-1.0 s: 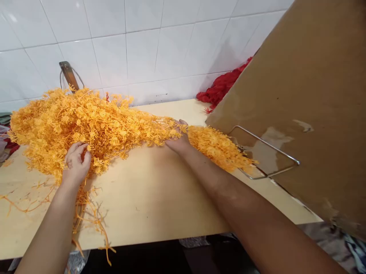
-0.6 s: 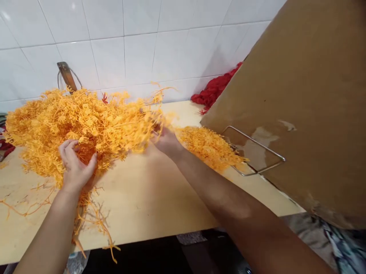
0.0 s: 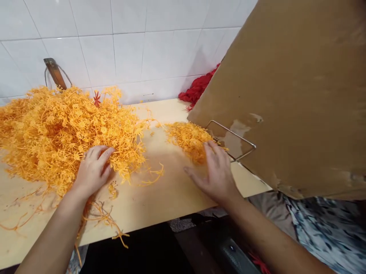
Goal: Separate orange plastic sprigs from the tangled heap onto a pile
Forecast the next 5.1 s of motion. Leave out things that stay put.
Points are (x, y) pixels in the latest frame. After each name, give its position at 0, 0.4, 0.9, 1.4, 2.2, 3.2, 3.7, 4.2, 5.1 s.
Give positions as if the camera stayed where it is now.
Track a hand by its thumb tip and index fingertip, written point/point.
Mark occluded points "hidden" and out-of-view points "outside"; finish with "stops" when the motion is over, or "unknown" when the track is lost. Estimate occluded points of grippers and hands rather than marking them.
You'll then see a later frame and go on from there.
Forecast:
large tangled heap of orange plastic sprigs: (66, 137) (73, 137) (76, 135) (74, 136) (72, 135) (75, 135) (77, 135) (79, 136) (80, 139)
small pile of loose orange sprigs: (192, 139) (183, 133) (172, 122) (166, 123) stops
left hand: (107, 164)/(114, 150) (107, 166)/(110, 153) (108, 164)/(112, 155) (110, 166)/(112, 158) (111, 167)/(113, 159) (110, 166)/(113, 158) (110, 166)/(112, 158) (113, 169)/(114, 161) (99, 165)/(104, 162)
right hand: (184, 166)/(199, 142) (175, 147)/(185, 135) (159, 123)/(167, 116) (211, 148)/(211, 145) (196, 148)/(201, 147) (187, 134)/(187, 128) (207, 140)/(206, 139) unknown

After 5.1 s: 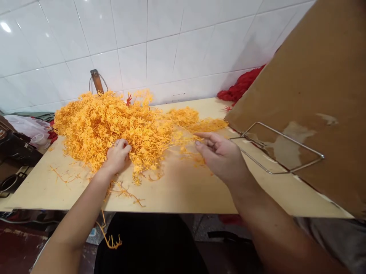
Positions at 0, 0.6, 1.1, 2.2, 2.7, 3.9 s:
small bunch of orange plastic sprigs: hidden hidden hidden (164, 165) (198, 146) (182, 155)
left hand: (126, 154)/(130, 152) (167, 166)/(164, 164) (158, 162)/(156, 163) (156, 178)/(164, 180) (142, 178)/(145, 179) (148, 179)/(157, 185)
right hand: (193, 143)/(190, 138) (166, 167)/(170, 162) (158, 168)/(160, 169) (163, 164)/(162, 171) (190, 137)/(190, 141) (175, 144)/(174, 148)

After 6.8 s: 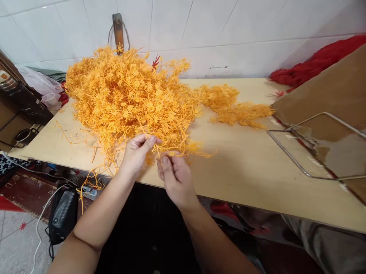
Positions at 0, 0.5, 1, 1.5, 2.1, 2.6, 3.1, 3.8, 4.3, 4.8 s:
small bunch of orange plastic sprigs: hidden hidden hidden (246, 130) (217, 139) (194, 147) (166, 163) (156, 199) (171, 227) (175, 228)
left hand: (156, 137)/(159, 143) (138, 125)/(142, 129) (162, 137)/(168, 145) (145, 130)/(145, 140) (145, 135)/(146, 145) (157, 147)/(155, 152) (163, 151)/(161, 165) (128, 125)/(127, 135) (129, 114)/(128, 125) (140, 124)/(139, 135)
right hand: (161, 158)/(160, 166) (147, 207)/(144, 214) unknown

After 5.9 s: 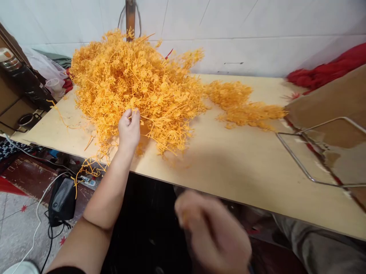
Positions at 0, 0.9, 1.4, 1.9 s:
left hand: (137, 108)/(133, 122) (150, 126)/(144, 139) (146, 124)/(142, 136) (150, 134)/(146, 145)
right hand: (180, 205)/(177, 213) (167, 152)/(167, 162) (181, 146)/(175, 143) (164, 137)/(166, 142)

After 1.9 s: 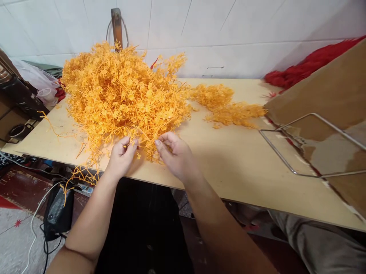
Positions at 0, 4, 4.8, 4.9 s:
large tangled heap of orange plastic sprigs: (123, 97) (122, 118) (127, 116) (127, 116)
red plastic leaf: (154, 64) (154, 64) (154, 84) (149, 72)
left hand: (141, 139)/(139, 150) (76, 110)/(77, 101) (147, 84)/(147, 88) (143, 76)/(144, 81)
right hand: (155, 141)/(157, 146) (118, 175)/(119, 162) (116, 170)/(120, 159) (116, 171)/(119, 158)

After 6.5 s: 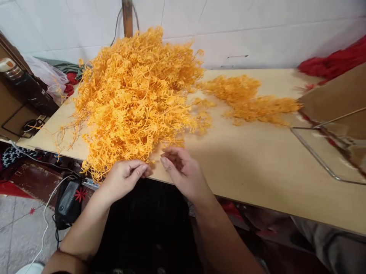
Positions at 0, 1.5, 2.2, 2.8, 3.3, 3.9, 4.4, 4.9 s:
large tangled heap of orange plastic sprigs: (138, 100) (140, 76) (146, 80) (139, 88) (138, 87) (131, 87) (129, 89) hidden
left hand: (148, 168)/(151, 174) (134, 109)/(132, 93) (152, 128)/(159, 119) (188, 125)/(184, 130) (171, 132)/(169, 138) (168, 132)/(156, 138) (162, 134)/(169, 134) unknown
right hand: (161, 159)/(161, 153) (170, 131)/(167, 123) (184, 125)/(186, 130) (197, 117)/(199, 131) (228, 110)/(221, 122) (231, 105)/(236, 101) (173, 113)/(174, 115) (162, 139)/(161, 137)

